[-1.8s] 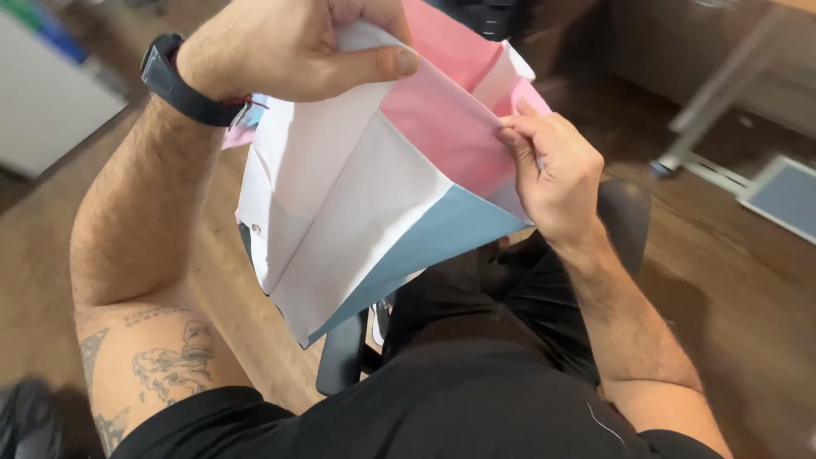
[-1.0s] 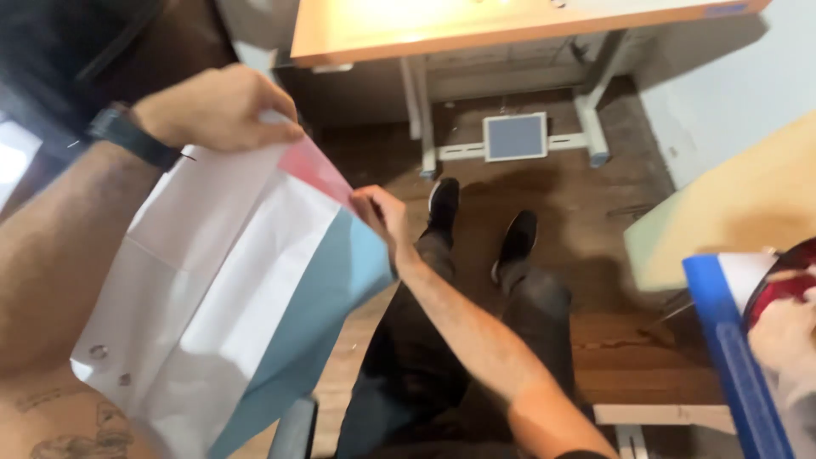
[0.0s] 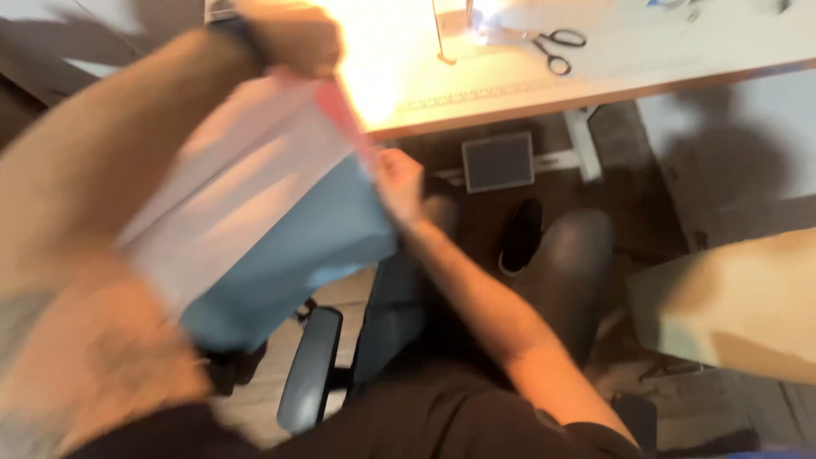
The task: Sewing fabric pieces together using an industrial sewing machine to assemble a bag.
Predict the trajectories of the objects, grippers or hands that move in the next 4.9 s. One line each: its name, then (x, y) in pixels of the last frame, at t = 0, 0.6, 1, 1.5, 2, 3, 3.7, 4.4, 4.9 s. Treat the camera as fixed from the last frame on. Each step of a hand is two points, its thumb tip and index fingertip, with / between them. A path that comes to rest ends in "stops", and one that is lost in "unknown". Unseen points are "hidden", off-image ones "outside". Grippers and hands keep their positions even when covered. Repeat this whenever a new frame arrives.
pink, white and blue fabric bag: (274, 210) (335, 215) (337, 221) (326, 189) (325, 188) (320, 188) (336, 228) (309, 243) (312, 233)
right hand: (370, 152)/(364, 158) (424, 195)/(422, 207) (435, 212)/(431, 223) (445, 211)/(440, 222) (437, 223)/(436, 228) (442, 223)/(438, 230) (441, 240)/(446, 236) (408, 275)/(411, 269) (394, 271)/(404, 271)

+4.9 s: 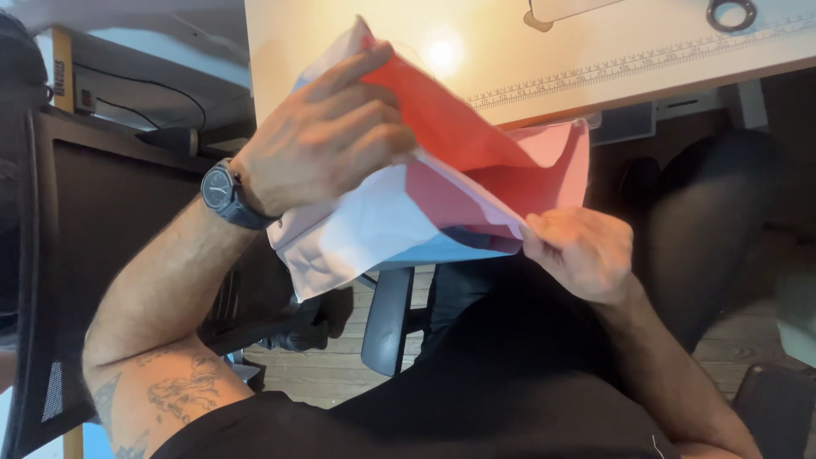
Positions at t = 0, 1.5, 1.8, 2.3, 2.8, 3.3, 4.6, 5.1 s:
pink, white and blue fabric bag: (421, 185) (417, 134) (387, 129) (391, 127) (396, 107) (395, 92) (420, 83) (416, 91)
left hand: (405, 148)/(407, 142) (517, 41)/(509, 34) (501, 61)/(504, 45) (514, 104)/(514, 40) (524, 92)/(521, 16) (528, 74)/(516, 8) (578, 71)/outside (578, 73)/outside
right hand: (520, 223)/(536, 224) (532, 142)/(526, 155) (527, 146)/(523, 163) (534, 143)/(525, 155) (536, 136)/(537, 149) (530, 140)/(531, 154) (576, 125)/(572, 140) (573, 129)/(562, 141)

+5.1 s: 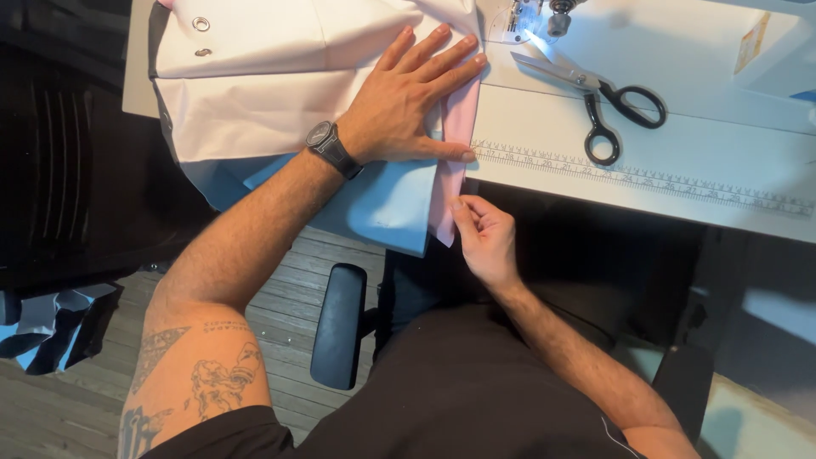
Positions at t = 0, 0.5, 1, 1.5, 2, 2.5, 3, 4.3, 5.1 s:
pink, white and blue fabric bag: (312, 108) (311, 117) (308, 115) (352, 168) (408, 263) (326, 365) (331, 362) outside outside
left hand: (470, 158)/(478, 55) (471, 156)/(479, 57) (461, 138)/(487, 61) (464, 213)/(500, 216) (411, 312)/(443, 302) (242, 381)/(249, 387) (101, 381)/(117, 403) outside outside
right hand: (454, 202)/(446, 206) (448, 211)/(452, 209) (443, 215)/(449, 214) (464, 283)/(470, 279) (482, 343)/(503, 345) (434, 398)/(466, 394) (558, 290)/(580, 306) outside outside

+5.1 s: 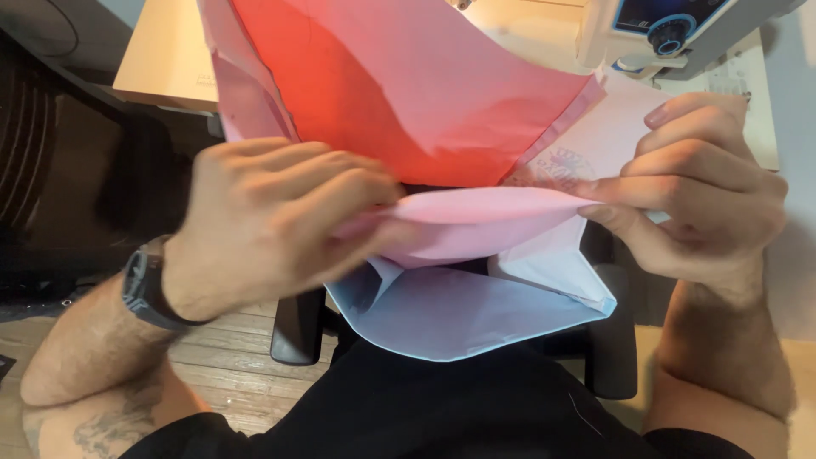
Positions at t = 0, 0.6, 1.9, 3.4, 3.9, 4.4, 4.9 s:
pink, white and blue fabric bag: (433, 179) (435, 151) (466, 198) (467, 212) (483, 215) (487, 221) (509, 132)
left hand: (406, 229)/(385, 198) (533, 212)/(508, 199) (495, 267)/(492, 214) (455, 280)/(442, 247) (506, 272)/(503, 234) (466, 291)/(379, 259) (501, 103)/(469, 68)
right hand: (565, 202)/(589, 196) (567, 206)/(599, 200) (598, 225)/(625, 219) (643, 264)/(650, 250) (627, 263)/(655, 264) (662, 264)/(673, 247) (674, 92)/(690, 89)

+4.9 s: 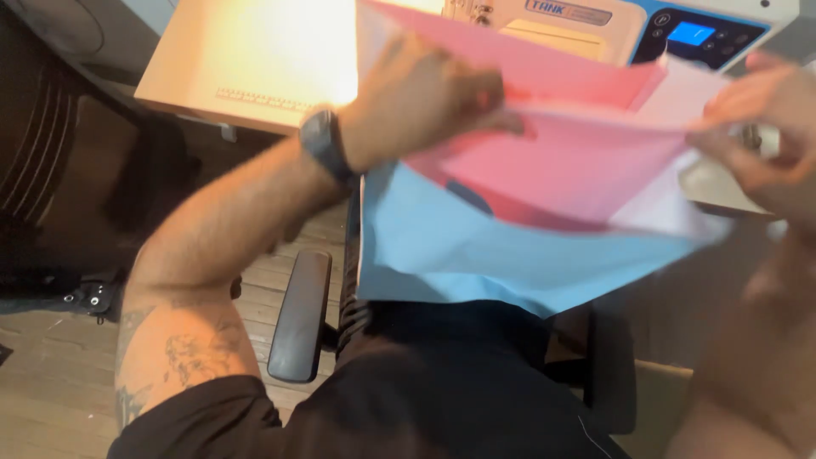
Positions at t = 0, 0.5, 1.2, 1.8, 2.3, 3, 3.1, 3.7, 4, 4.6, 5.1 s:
pink, white and blue fabric bag: (523, 166) (524, 189) (520, 185) (517, 187) (511, 192) (496, 197) (493, 197) (508, 187) (504, 179) (518, 173) (506, 176)
left hand: (518, 142)/(488, 105) (524, 201)/(489, 174) (548, 200)/(508, 169) (487, 203)/(489, 143) (481, 198)/(473, 177) (479, 208)/(467, 189) (474, 210)/(467, 178) (431, 186)/(440, 120) (431, 177)/(419, 133) (422, 149)/(404, 138) (414, 117)/(405, 119)
right hand: (690, 137)/(706, 135) (611, 212)/(629, 147) (554, 189)/(550, 173) (567, 202)/(564, 182) (582, 204)/(589, 195) (513, 203)/(523, 188) (515, 204)/(523, 187) (571, 197)/(576, 194) (569, 201)/(576, 199) (559, 201)/(578, 187) (566, 176)/(588, 171)

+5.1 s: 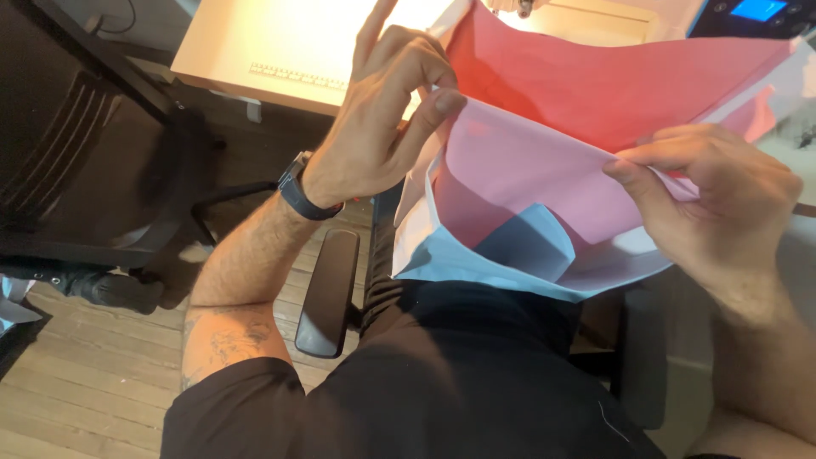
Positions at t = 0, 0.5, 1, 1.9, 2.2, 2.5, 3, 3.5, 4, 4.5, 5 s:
pink, white and blue fabric bag: (548, 159) (485, 157) (142, 188) (348, 108) (335, 103) (343, 97) (341, 94) (335, 78) (352, 89) (355, 65) (351, 64)
left hand: (456, 96)/(447, 98) (303, 68)/(310, 60) unknown
right hand: (611, 162)/(637, 156) (525, 126)/(546, 125) (281, 134)/(272, 130) (455, 162)/(449, 166) (451, 162)/(447, 170) (447, 164)/(441, 169) (446, 173)/(439, 185) (448, 133)/(439, 138) (460, 151)/(445, 161) (458, 147)/(446, 160) (560, 75)/(555, 77)

